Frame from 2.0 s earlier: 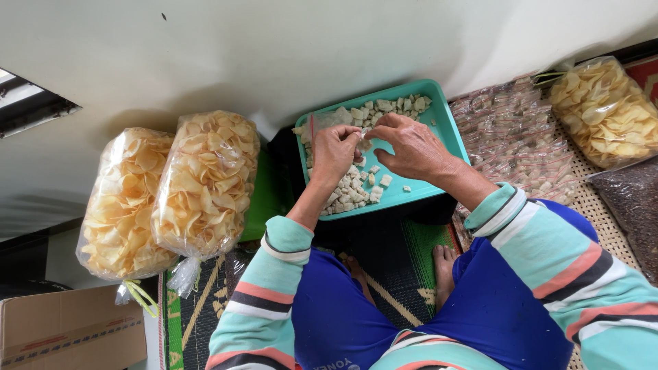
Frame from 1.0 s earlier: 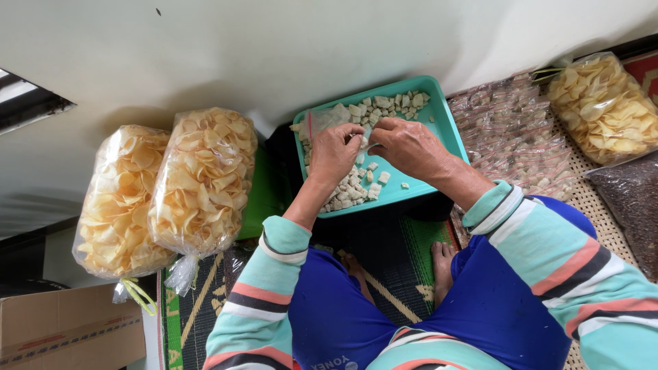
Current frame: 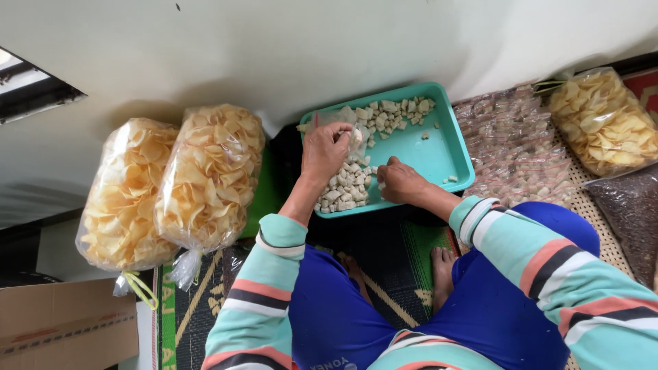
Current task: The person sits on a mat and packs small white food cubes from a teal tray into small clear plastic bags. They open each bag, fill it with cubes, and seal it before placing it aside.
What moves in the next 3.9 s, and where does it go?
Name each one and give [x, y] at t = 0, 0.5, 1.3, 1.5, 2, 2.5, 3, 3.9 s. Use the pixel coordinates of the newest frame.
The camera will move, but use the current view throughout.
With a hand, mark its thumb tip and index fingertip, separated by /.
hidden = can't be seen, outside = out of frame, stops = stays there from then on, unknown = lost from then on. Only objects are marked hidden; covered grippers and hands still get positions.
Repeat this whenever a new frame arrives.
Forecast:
small clear zip bag: [357, 141] [359, 142] [361, 149] [362, 148] [361, 149] [367, 149] [370, 150] [374, 148]
white food cube: [381, 186] [373, 131] [365, 141] [365, 138] [364, 141] [370, 147] [373, 147] hidden
left hand: [348, 133]/[354, 126] [352, 137]/[357, 133] [363, 141]/[367, 136] [367, 140]/[370, 136] [364, 136]/[368, 130] [366, 140]/[372, 134] [367, 140]/[372, 135] [374, 146]/[373, 141]
right hand: [384, 191]/[380, 182] [383, 135]/[376, 123] [369, 146]/[368, 131] [365, 143]/[365, 129] [369, 141]/[368, 135] [374, 145]/[374, 135] [376, 141]/[377, 128] [384, 138]/[381, 126]

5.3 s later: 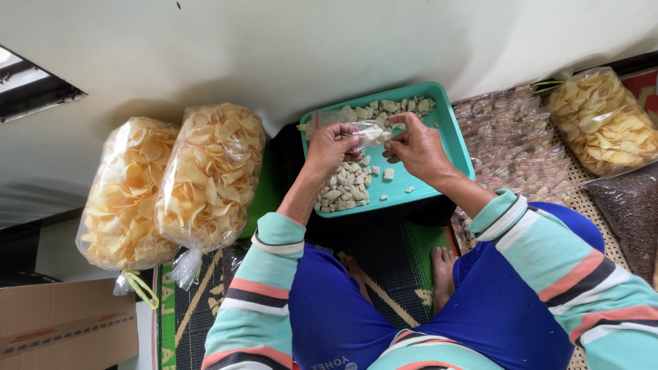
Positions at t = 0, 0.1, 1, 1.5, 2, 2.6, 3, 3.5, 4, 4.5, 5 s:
small clear zip bag: [368, 135] [369, 134] [366, 132] [368, 145] [360, 145] [363, 153] [363, 150] [364, 150] [367, 137] [366, 146] [363, 148]
white food cube: [375, 171] [375, 171] [375, 171] [375, 171] [371, 157] [366, 141] [367, 144] hidden hidden hidden hidden
left hand: [360, 137]/[360, 132] [360, 137]/[360, 130] [365, 135]/[359, 128] [364, 148]/[368, 136] [353, 143]/[361, 137] [359, 140]/[362, 141] [358, 141]/[363, 140] [362, 130]/[362, 135] [375, 153]/[367, 138] [385, 164]/[377, 144] [371, 127]/[376, 125]
right hand: [388, 144]/[390, 120] [390, 142]/[392, 124] [392, 142]/[390, 127] [384, 140]/[381, 135] [385, 189]/[379, 178] [372, 144]/[370, 133] [375, 147]/[377, 141] [375, 148]/[372, 147] [382, 133]/[383, 130] [376, 140]/[366, 126] [381, 135]/[374, 132]

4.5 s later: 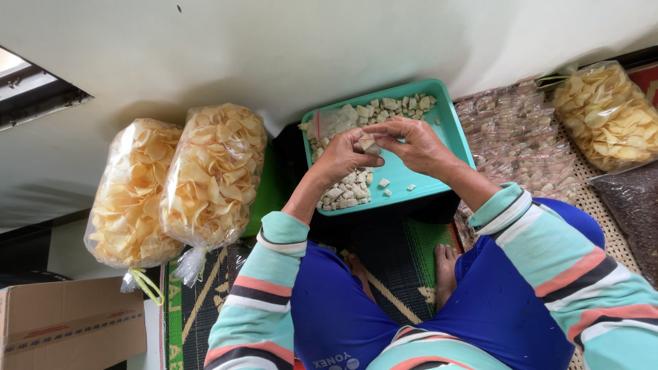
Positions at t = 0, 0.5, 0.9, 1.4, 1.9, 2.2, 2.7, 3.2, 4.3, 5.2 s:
left hand: [388, 163]/[380, 143] [373, 126]/[379, 124] [374, 136]/[375, 129] [361, 122]/[363, 121] [368, 130]/[365, 120] [364, 127]/[362, 120] [370, 134]/[368, 133] [374, 127]/[358, 129] [375, 133]/[374, 141] [373, 128]/[372, 139]
right hand: [379, 139]/[368, 125] [384, 134]/[376, 131] [387, 135]/[379, 131] [389, 178]/[388, 161] [376, 195]/[374, 181] [378, 189]/[381, 183] [384, 133]/[380, 133] [380, 140]/[381, 139] [375, 140]/[375, 144] [379, 142]/[376, 148]

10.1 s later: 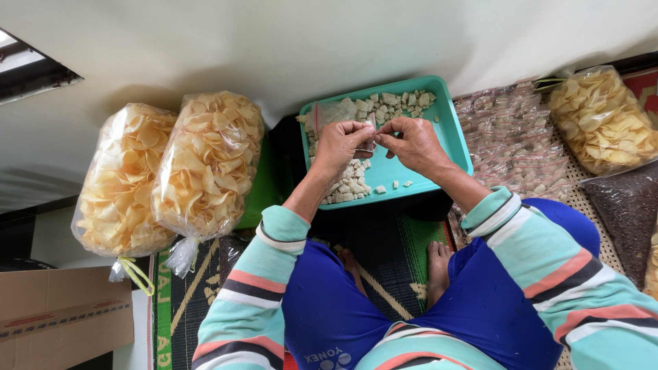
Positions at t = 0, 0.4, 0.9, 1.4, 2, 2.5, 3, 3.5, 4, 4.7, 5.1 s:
white food cube: hidden hidden hidden hidden hidden [389, 155] [389, 155] [389, 143] [388, 130] [374, 140] [373, 137]
right hand: [377, 137]/[377, 137] [382, 135]/[384, 137] [382, 135]/[380, 132] [382, 132]/[380, 134] [374, 143]/[376, 134] [387, 130]/[384, 133] [385, 133]/[385, 134] [389, 156]/[391, 142] [389, 129]/[389, 119] [381, 137]/[381, 135] [376, 144]/[377, 143]

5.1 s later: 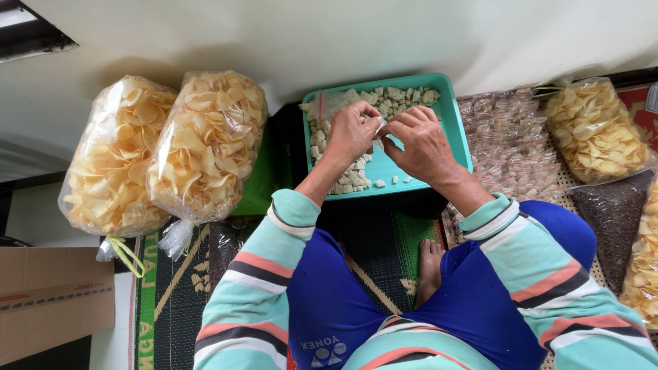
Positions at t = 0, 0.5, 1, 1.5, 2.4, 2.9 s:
small clear zip bag: [377, 133] [379, 127] [381, 131] [375, 127] [395, 134] [571, 181]
left hand: [378, 121]/[380, 120] [374, 116]/[375, 113] [393, 133]/[385, 117] [392, 134]/[380, 116] [390, 106]/[388, 107] [326, 213]/[336, 185]
right hand: [382, 136]/[383, 134] [385, 142]/[385, 135] [389, 122]/[391, 106] [388, 110]/[388, 95] [418, 119]/[421, 117] [595, 178]/[593, 181]

